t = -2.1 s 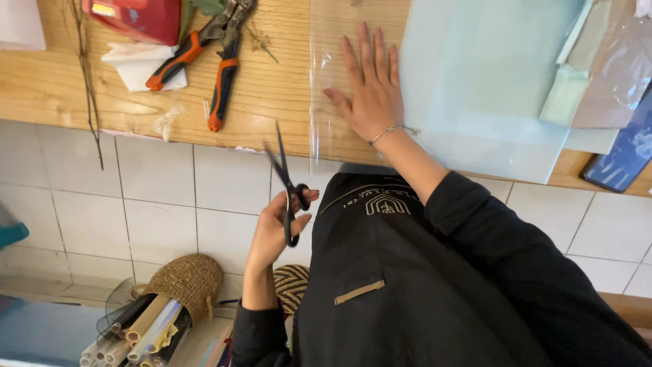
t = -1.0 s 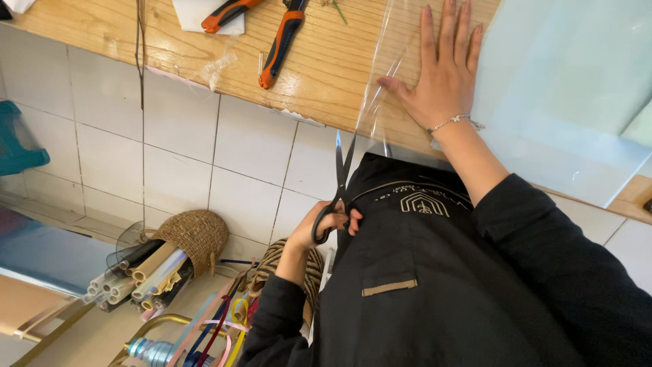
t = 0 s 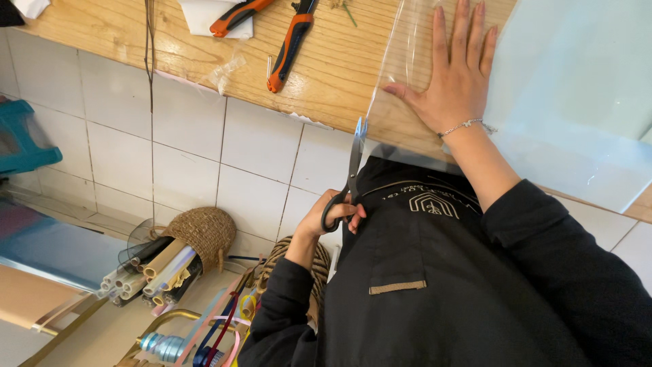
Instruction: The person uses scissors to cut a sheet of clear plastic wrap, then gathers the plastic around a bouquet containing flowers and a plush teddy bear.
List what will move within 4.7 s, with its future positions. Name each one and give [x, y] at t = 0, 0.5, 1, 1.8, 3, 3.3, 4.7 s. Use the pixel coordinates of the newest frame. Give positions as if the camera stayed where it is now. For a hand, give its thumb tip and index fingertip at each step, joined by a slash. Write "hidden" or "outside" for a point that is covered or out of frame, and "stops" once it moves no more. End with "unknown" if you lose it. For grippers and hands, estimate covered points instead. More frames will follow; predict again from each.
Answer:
black-handled scissors: [352, 178] [351, 174] [355, 160] [354, 154] [339, 199] [337, 203] [341, 153]
left hand: [356, 211]/[364, 217] [352, 206]/[360, 214] [354, 194]/[369, 199] [355, 189]/[365, 197] [335, 233]/[337, 242] [336, 235]/[341, 242] [338, 186]/[337, 198]
right hand: [379, 86]/[440, 9] [379, 87]/[440, 9] [378, 87]/[439, 8] [379, 88]/[440, 9] [381, 81]/[438, 10] [383, 77]/[436, 11] [395, 68]/[438, 10]

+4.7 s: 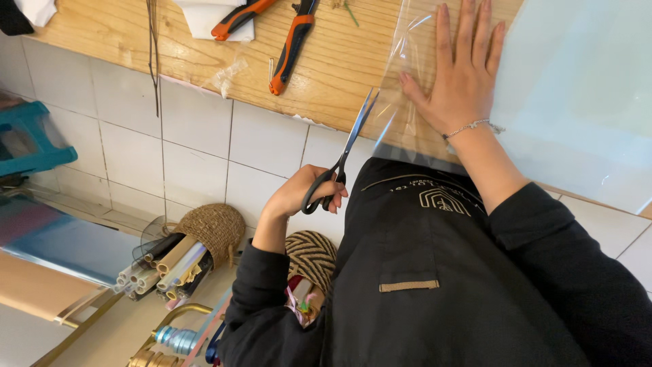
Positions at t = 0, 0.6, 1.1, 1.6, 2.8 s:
black-handled scissors: [344, 155] [348, 145] [371, 114] [377, 109] [397, 36]
clear plastic wrap sheet: [458, 89] [460, 85] [465, 81] [471, 73] [482, 68]
left hand: [342, 188]/[341, 200] [347, 179]/[352, 190] [372, 153]/[383, 161] [383, 149]/[392, 157] [397, 82]/[409, 93]
right hand: [399, 68]/[444, 6] [395, 69]/[445, 6] [400, 69]/[443, 7] [414, 62]/[441, 7] [416, 61]/[444, 5]

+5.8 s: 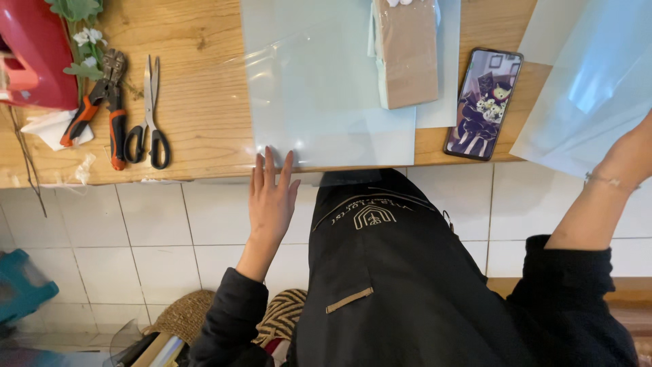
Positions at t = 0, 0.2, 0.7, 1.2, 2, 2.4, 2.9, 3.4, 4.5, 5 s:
clear plastic wrap sheet: [290, 102] [284, 104] [284, 102] [289, 106] [246, 91] [264, 109] [268, 106] [277, 95] [323, 98] [289, 102]
clear plastic wrap sheet: [591, 92] [546, 111] stops
left hand: [296, 179]/[290, 153] [294, 173]/[293, 169] [253, 107]/[239, 87] [236, 56]/[229, 53] [171, 125]/[171, 128] [211, 136]/[206, 141] [236, 145]/[229, 139] [266, 135]/[261, 133] [258, 135]/[259, 109] [268, 136]/[257, 110]
right hand: outside [580, 138]/[527, 137] [358, 216]/[349, 224] [356, 184]/[347, 204] [343, 158]/[342, 152] [356, 128]/[368, 105] [320, 107]/[317, 81] [308, 99]/[293, 90] [384, 137]/[389, 128] [293, 145]/[294, 108]

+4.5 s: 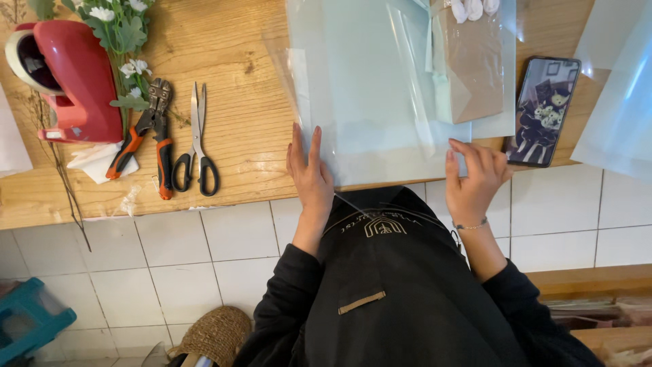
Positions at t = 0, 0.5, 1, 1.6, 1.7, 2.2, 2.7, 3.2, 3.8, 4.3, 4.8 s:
clear plastic wrap sheet: [387, 117] [355, 123] [363, 121] [364, 116] [365, 116] [365, 114] [365, 116] [364, 113] [360, 117] [361, 124] [341, 120]
left hand: [314, 156]/[319, 131] [326, 156]/[318, 132] [335, 148]/[333, 124] [322, 112]/[309, 102] [329, 110]/[321, 101] [339, 138]/[332, 110] [339, 118]/[344, 109] [326, 123]/[345, 107] [340, 121]/[340, 112] [340, 133]/[340, 128] [317, 119]/[319, 117]
right hand: [449, 152]/[452, 142] [357, 165]/[355, 128] [389, 119]/[403, 82] [404, 104]/[424, 80] [397, 102]/[415, 80] [386, 124]/[398, 103] [383, 115]/[393, 94] [381, 122]/[391, 90] [373, 93]/[383, 89] [390, 92]/[386, 82] [376, 88]/[357, 80]

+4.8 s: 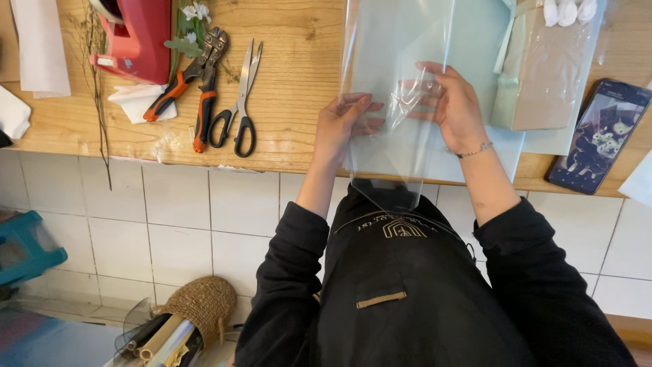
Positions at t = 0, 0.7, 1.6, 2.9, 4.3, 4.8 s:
clear plastic wrap sheet: [392, 104] [402, 100] [411, 104] [375, 112] stops
left hand: [369, 99]/[369, 98] [386, 119]/[387, 101] [383, 125]/[391, 122] [382, 126]/[375, 101] [355, 130]/[345, 101] [345, 126]/[338, 101]
right hand: [438, 77]/[418, 66] [423, 102]/[438, 78] [457, 77]/[448, 75] [417, 98]/[453, 53] [358, 150]/[348, 103] [368, 141]/[368, 100]

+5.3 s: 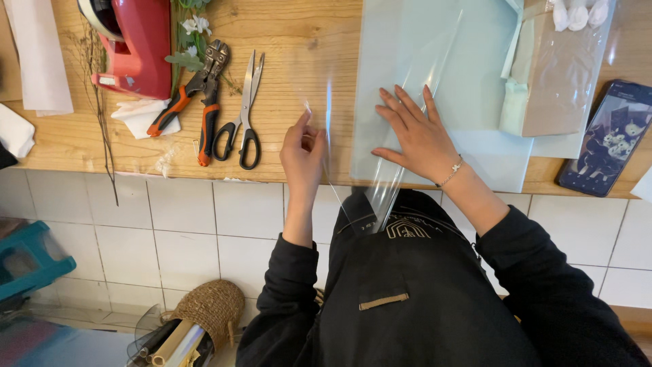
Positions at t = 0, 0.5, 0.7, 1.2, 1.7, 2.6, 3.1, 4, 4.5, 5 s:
clear plastic wrap sheet: [375, 122] [397, 115] [400, 116] [402, 115] [402, 114] [399, 116] [398, 112] [384, 100] [371, 114] [374, 114]
left hand: [322, 133]/[307, 115] [377, 146]/[389, 130] [377, 150]/[389, 134] [381, 147]/[390, 130] [399, 146]/[398, 125] [404, 126]/[395, 100] [378, 96]/[384, 91] [434, 126]/[411, 92] [302, 119]/[276, 105] [334, 135]/[329, 113]
right hand: [371, 150]/[376, 107] [381, 149]/[379, 109] [386, 143]/[387, 114] [439, 116]/[443, 98] [439, 112]/[444, 95] [390, 156]/[400, 124] [421, 99]/[420, 88] [447, 80]/[418, 76] [405, 111]/[421, 77] [370, 148]/[373, 99]

